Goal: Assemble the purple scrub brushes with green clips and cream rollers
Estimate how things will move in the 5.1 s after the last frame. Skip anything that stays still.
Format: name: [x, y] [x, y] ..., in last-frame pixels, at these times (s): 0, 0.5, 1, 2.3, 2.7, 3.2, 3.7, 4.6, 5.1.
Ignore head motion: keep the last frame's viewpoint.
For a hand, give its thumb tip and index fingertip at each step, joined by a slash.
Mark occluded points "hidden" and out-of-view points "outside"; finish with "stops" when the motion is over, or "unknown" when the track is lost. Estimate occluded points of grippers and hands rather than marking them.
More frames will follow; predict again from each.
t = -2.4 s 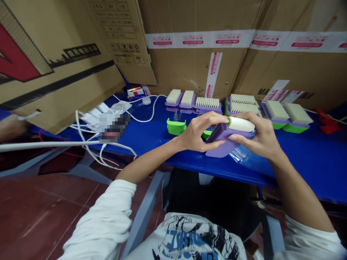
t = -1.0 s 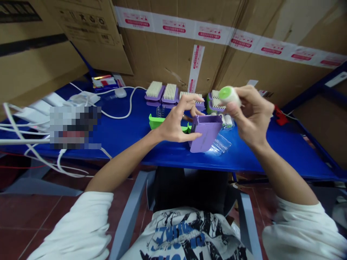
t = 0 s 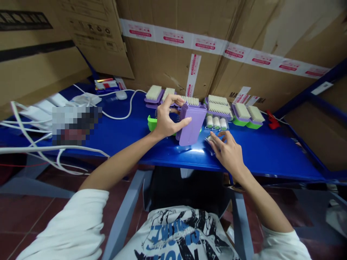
purple scrub brush: [191, 124] [191, 125] [190, 126] [191, 127] [190, 130] [179, 123] [180, 103] [174, 57] [190, 86]
cream roller with green ends: [233, 128] [236, 135] [231, 120] hidden [220, 119] [215, 121] [222, 120] stops
clear plastic roller cover: [213, 143] [236, 138] [231, 123] hidden [221, 122] stops
left hand: [191, 119]/[183, 103] [191, 120]/[184, 103] [191, 120]/[186, 106] [192, 121]/[187, 109] [191, 117]/[183, 105] [180, 99]/[178, 102] [166, 81]/[173, 82] [158, 64]/[172, 76] [151, 86]/[145, 83]
right hand: [210, 141]/[210, 132] [232, 137]/[232, 132] [228, 119]/[230, 113] unknown

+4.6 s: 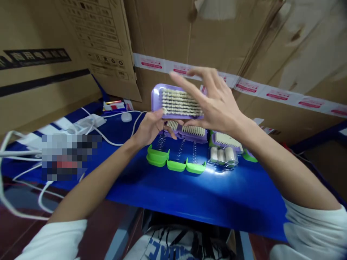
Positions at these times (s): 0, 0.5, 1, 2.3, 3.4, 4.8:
purple scrub brush: [179, 102] [197, 113] [194, 119] [197, 121] stops
purple scrub brush: [227, 141] [227, 141] [227, 141] [224, 137] [227, 126] [221, 152]
green clip with spring: hidden hidden hidden hidden [251, 118] [245, 142]
cream roller with green ends: hidden hidden hidden hidden [190, 139] [193, 152]
clear plastic roller cover: hidden hidden hidden hidden [189, 140] [192, 154]
left hand: [160, 108]/[176, 113] [156, 111]/[151, 107] [167, 123]/[162, 113] [167, 133]/[163, 112] [213, 151]/[214, 118] [206, 166]/[213, 146]
right hand: [175, 126]/[174, 79] [201, 121]/[197, 106] [197, 125]/[192, 115] [219, 142]/[215, 125] unknown

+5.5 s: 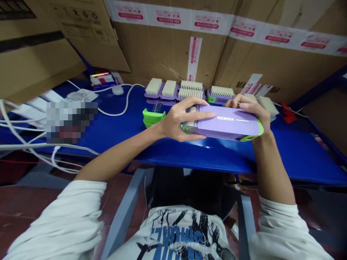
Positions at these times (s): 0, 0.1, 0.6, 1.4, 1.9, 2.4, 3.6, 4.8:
purple scrub brush: [222, 123] [224, 126] [222, 126] [219, 120] [214, 109] [216, 119] [214, 122] [206, 104]
green clip with spring: [254, 134] [256, 137] [251, 137] [240, 134] [241, 117] [245, 130] [235, 136] [235, 99]
cream roller with green ends: [190, 124] [192, 125] [189, 126] [188, 120] [183, 113] [184, 117] [184, 118] hidden
clear plastic roller cover: [188, 126] [190, 128] [187, 128] [187, 122] [181, 114] [182, 118] [182, 119] [175, 99]
left hand: [204, 139]/[217, 116] [204, 139]/[218, 117] [204, 139]/[216, 116] [203, 136]/[213, 113] [199, 126]/[207, 99] [199, 132]/[209, 106] [198, 135]/[209, 112] [197, 107]/[200, 97]
right hand: [239, 105]/[235, 109] [237, 109]/[235, 112] [235, 104]/[231, 111] [236, 98]/[231, 110] [226, 121]/[227, 91] [242, 90]/[230, 108] [233, 102]/[229, 111] [229, 111]/[230, 89]

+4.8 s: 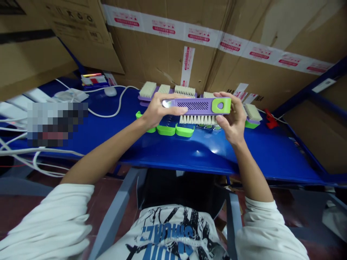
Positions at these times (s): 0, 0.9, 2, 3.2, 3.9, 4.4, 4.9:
purple scrub brush: [196, 109] [204, 106] [196, 130] [197, 101] [200, 103] [174, 75] [151, 60]
green clip with spring: [221, 106] hidden [216, 144] [211, 112] [220, 111] [234, 99] [170, 119]
cream roller with green ends: hidden [176, 111] [168, 119] [170, 104] [173, 106] [146, 91] [130, 79]
clear plastic roller cover: [168, 104] [174, 111] [167, 119] [167, 104] [171, 106] [145, 92] [129, 80]
left hand: [188, 112]/[191, 103] [188, 111]/[187, 101] [182, 112]/[183, 114] [181, 91]/[171, 98] [184, 92]/[177, 97] [143, 61]/[156, 76] [115, 47]/[135, 67]
right hand: [216, 116]/[217, 96] [210, 117]/[219, 91] [204, 117]/[211, 129] [202, 116]/[212, 88] [206, 115]/[215, 89] [231, 105]/[240, 88] [180, 123]/[182, 115]

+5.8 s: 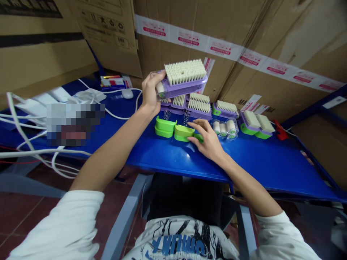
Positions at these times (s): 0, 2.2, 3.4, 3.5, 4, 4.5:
purple scrub brush: [184, 78] [224, 108] [223, 96] [225, 96] [229, 105] [273, 104]
cream roller with green ends: [160, 89] [203, 114] [210, 121] [210, 121] [211, 129] [147, 68]
clear plastic roller cover: [159, 90] [212, 151] stops
left hand: [164, 65]/[165, 80] [212, 122]/[216, 109] [209, 123]/[225, 121] [211, 126]/[225, 124] [216, 136]/[224, 135] [157, 65]/[147, 60]
right hand: [189, 135]/[188, 122] [227, 116]/[239, 94] [219, 123]/[224, 100] [228, 118]/[235, 96] [232, 113]/[240, 93] [278, 97]/[264, 97]

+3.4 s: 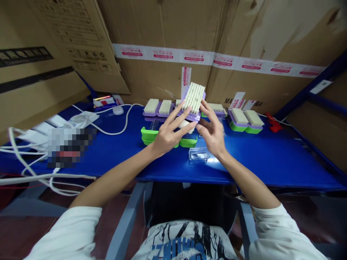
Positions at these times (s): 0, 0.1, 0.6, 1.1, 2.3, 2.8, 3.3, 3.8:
purple scrub brush: [193, 101] [195, 100] [204, 107] [245, 100] [214, 112] [214, 112] stops
cream roller with green ends: [186, 126] [186, 126] [190, 133] [124, 87] [142, 105] stops
left hand: [187, 127]/[198, 124] [188, 130]/[199, 126] [196, 138]/[201, 136] [131, 83]/[124, 80] [147, 102]/[146, 104] [149, 101]/[146, 104] [150, 102]/[146, 103] [151, 104]/[148, 104]
right hand: [194, 126]/[196, 103] [202, 121]/[207, 98] [208, 114]/[216, 94] [245, 94]/[237, 94] [211, 120]/[208, 108] [208, 118]/[211, 111] [199, 117]/[206, 111] [208, 120]/[203, 110]

